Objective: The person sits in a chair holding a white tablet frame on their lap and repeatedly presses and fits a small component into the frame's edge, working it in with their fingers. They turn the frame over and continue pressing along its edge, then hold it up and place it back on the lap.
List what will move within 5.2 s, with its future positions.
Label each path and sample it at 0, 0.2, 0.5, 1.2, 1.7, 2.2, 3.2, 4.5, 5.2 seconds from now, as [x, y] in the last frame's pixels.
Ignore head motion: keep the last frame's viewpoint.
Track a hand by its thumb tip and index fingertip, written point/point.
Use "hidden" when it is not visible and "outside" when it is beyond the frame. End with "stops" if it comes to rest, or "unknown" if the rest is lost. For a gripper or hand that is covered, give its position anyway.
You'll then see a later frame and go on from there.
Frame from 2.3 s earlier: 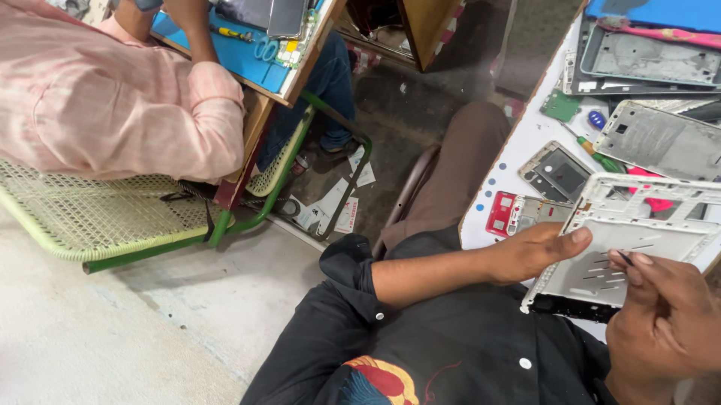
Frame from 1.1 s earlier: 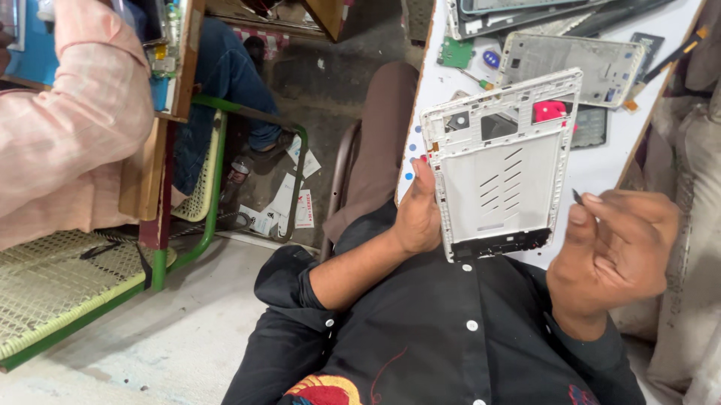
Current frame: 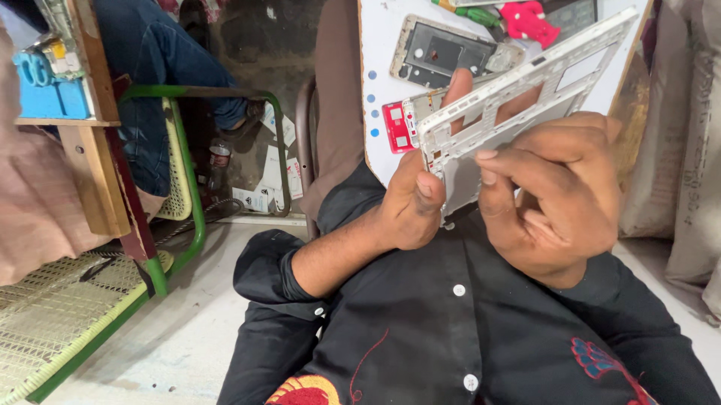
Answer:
white tablet frame: [513, 109] [496, 120] [477, 134] [501, 122] [536, 111] [575, 101] [590, 106] [577, 118] [592, 119]
left hand: [429, 185]/[461, 72] [416, 192]/[457, 102] [400, 199]/[439, 106] [427, 184]/[449, 147] [467, 166]/[465, 125] [502, 161]/[497, 108] [507, 174]/[506, 122] [500, 177]/[502, 131] [512, 169]/[511, 132]
right hand: [483, 157]/[494, 148] [471, 169]/[480, 155] [466, 170]/[474, 156] [471, 169]/[479, 155] [500, 162]/[509, 144] [543, 142]/[559, 129] [563, 146]/[566, 134] [567, 140]/[558, 137] [571, 143]/[571, 131]

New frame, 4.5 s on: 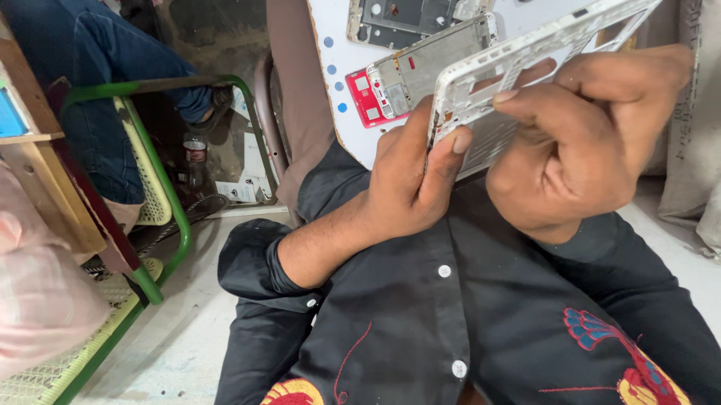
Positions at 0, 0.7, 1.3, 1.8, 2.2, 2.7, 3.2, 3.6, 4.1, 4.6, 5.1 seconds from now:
white tablet frame: [524, 70] [536, 70] [537, 61] [531, 60] [528, 68] [522, 65] [516, 67] [507, 72] [498, 61] stops
left hand: [460, 136]/[458, 91] [468, 127]/[466, 91] [471, 120]/[468, 79] [464, 119]/[463, 80] [460, 121]/[459, 82] [452, 118]/[454, 81] [447, 121]/[449, 84] [443, 121]/[442, 85] [436, 113]/[437, 73] stops
right hand: [514, 94]/[504, 93] [518, 96]/[513, 86] [524, 96]/[517, 70] [506, 109]/[497, 80] [509, 108]/[501, 83] [508, 119]/[497, 84] [499, 112]/[493, 84] [491, 121]/[481, 98] [497, 101]/[476, 79] [488, 107]/[466, 85] [491, 98]/[477, 75]

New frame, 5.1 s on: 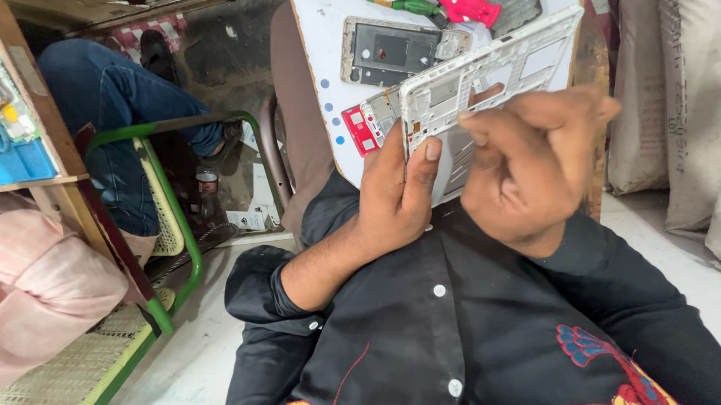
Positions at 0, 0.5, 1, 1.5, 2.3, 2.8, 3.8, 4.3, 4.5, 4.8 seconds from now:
white tablet frame: [482, 102] [484, 98] [476, 98] [470, 101] [494, 108] [500, 110] [504, 113] stops
left hand: [433, 148]/[432, 111] [433, 148]/[431, 109] [432, 157]/[428, 118] [431, 162]/[429, 128] [445, 173]/[445, 140] [452, 173]/[450, 140] [458, 173]/[457, 142] stops
right hand: [481, 135]/[466, 120] [475, 129]/[469, 119] [465, 138]/[460, 131] [459, 136]/[454, 130] [487, 145]/[478, 140] [489, 153]/[482, 137] [495, 155]/[490, 141] [494, 150]/[499, 140] [492, 150]/[502, 141] [489, 154]/[498, 145]

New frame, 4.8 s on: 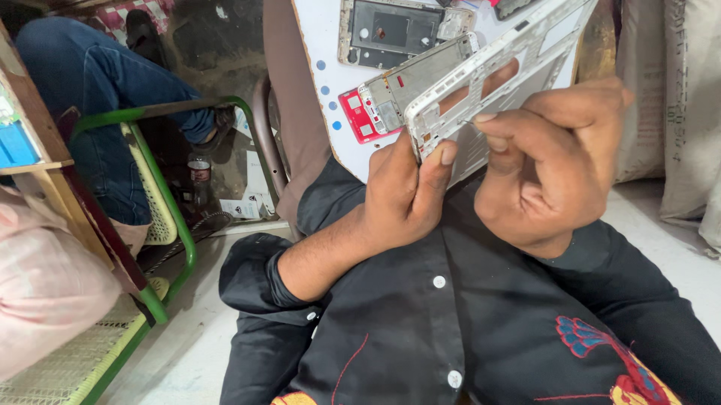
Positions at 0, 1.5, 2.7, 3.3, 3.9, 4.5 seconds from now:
left hand: [446, 153]/[444, 117] [449, 154]/[449, 117] [453, 151]/[454, 126] [460, 145]/[456, 111] stops
right hand: [480, 125]/[489, 115] [490, 119]/[475, 116] [491, 107]/[477, 114] [506, 100]/[489, 108] [512, 87]/[493, 98] [502, 97]/[487, 108]

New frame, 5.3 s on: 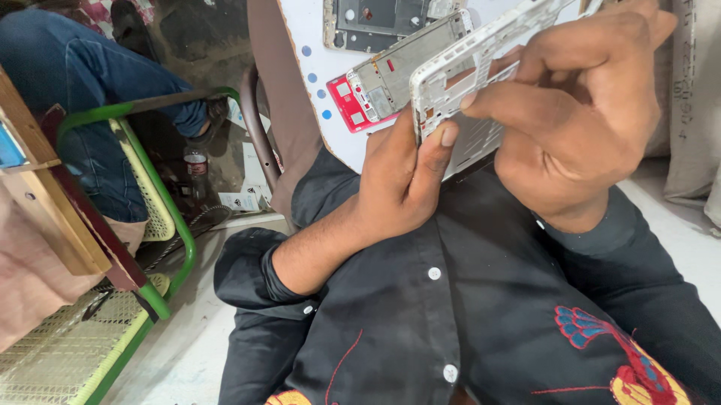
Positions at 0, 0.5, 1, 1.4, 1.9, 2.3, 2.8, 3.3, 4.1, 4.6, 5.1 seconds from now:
right hand: [499, 100]/[485, 105] [479, 98]/[481, 91] [470, 107]/[470, 100] [488, 98]/[480, 88] [493, 85]/[487, 74] [494, 84]/[485, 80] [486, 91]/[479, 84] [488, 90]/[479, 79] [477, 99]/[474, 83] [489, 110]/[479, 84] [494, 101]/[485, 76]

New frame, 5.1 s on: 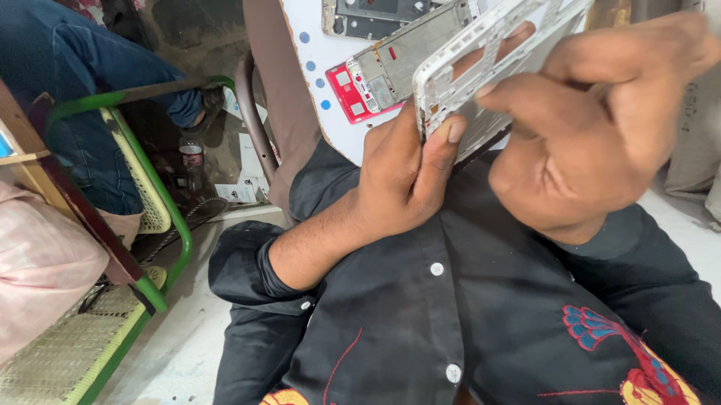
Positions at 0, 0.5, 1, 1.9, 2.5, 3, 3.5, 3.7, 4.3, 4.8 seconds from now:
white tablet frame: [499, 60] [505, 63] [501, 57] [499, 56] [502, 54] [494, 54] [427, 59] [404, 57] [387, 44] [400, 51]
small thin dark pry blade: hidden hidden hidden hidden hidden hidden [554, 80] [540, 97] hidden hidden
left hand: [455, 128]/[452, 99] [455, 130]/[453, 94] [453, 127]/[451, 95] [450, 125]/[451, 97] [452, 123]/[448, 76] [447, 116]/[443, 69] [341, 66]/[385, 23] [301, 60]/[359, 26] [289, 79]/[339, 30] [313, 77]/[367, 37]
right hand: [505, 103]/[498, 78] [505, 89]/[498, 74] [494, 86]/[488, 85] [491, 113]/[482, 88] [492, 94]/[497, 79] [511, 69]/[517, 61] [568, 83]/[587, 70] [543, 102]/[563, 91] [519, 115]/[527, 99] [578, 61]/[578, 38]

